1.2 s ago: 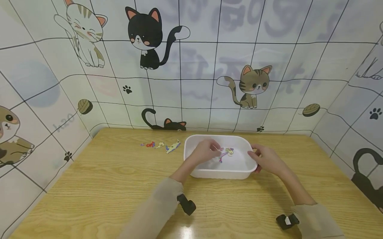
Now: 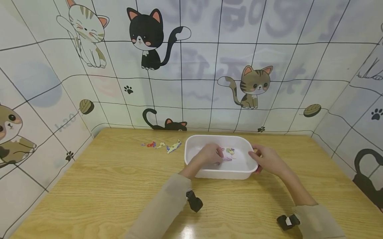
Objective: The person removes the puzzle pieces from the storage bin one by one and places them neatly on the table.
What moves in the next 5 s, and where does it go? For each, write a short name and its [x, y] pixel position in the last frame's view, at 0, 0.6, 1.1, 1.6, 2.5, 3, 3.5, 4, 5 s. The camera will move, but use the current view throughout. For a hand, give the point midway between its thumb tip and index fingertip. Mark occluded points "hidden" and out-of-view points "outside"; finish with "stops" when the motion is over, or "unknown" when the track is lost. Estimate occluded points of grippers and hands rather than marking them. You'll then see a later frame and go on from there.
long purple puzzle piece: [226, 159] [223, 148] [204, 137] [177, 133] [140, 140] [140, 143] hidden hidden [139, 144]
left hand: [224, 160] [221, 150] [203, 140] [176, 136] [138, 144] [137, 145] [141, 140] [166, 135] [215, 146]

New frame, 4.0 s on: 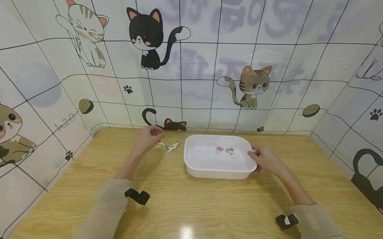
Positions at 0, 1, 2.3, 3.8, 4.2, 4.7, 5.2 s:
small green puzzle piece: [218, 148] [218, 148] hidden hidden [219, 153] [218, 151] [209, 144]
left hand: [166, 134] [215, 146] [221, 154] [224, 153] [221, 153] [219, 151] [210, 143]

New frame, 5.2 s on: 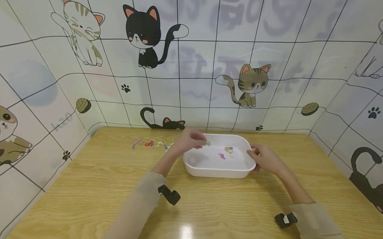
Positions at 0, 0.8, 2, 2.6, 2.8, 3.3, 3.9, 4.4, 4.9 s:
small green puzzle piece: [208, 143] [180, 145] [176, 160] stops
left hand: [208, 142] [182, 143] [175, 157] [185, 145] [195, 144] [215, 149] [225, 153] [224, 155] [224, 156]

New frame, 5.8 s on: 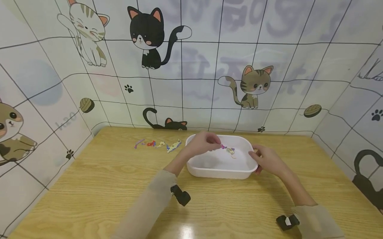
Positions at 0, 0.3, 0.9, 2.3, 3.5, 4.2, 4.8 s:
pink and purple puzzle piece: [223, 146] [209, 140] [178, 147] [168, 161] stops
left hand: [223, 146] [208, 141] [177, 148] [180, 144] [234, 158] [235, 159] [239, 159]

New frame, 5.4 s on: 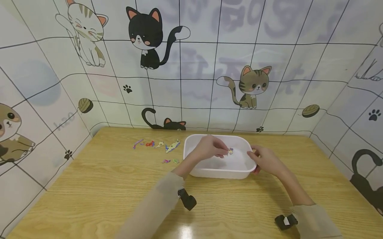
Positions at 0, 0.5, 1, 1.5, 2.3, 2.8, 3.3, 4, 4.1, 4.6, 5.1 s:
thin pale pink puzzle piece: [230, 155] [208, 148] [172, 154] [159, 160] stops
small yellow puzzle piece: [230, 152] [230, 152] [230, 152] [230, 152] [230, 152] [230, 152] [230, 152] [230, 152] [230, 152] [229, 156] [225, 160]
left hand: [230, 153] [209, 147] [173, 151] [160, 158] [169, 148] [192, 145] [211, 147] [230, 151] [230, 150] [230, 155] [228, 153]

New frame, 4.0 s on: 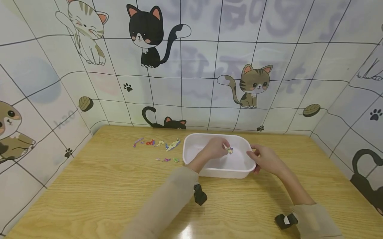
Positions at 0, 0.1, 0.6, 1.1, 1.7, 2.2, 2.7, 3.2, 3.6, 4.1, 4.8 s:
green and purple puzzle piece: [230, 149] [230, 149] hidden hidden [223, 150] [204, 142] [174, 146] [154, 153] [148, 158] stops
small yellow puzzle piece: [230, 151] [230, 151] [230, 156] [225, 159] stops
left hand: [230, 150] [230, 149] [231, 154] [229, 152] [226, 146] [204, 140] [174, 144] [152, 152] [146, 157] [147, 155] [169, 145]

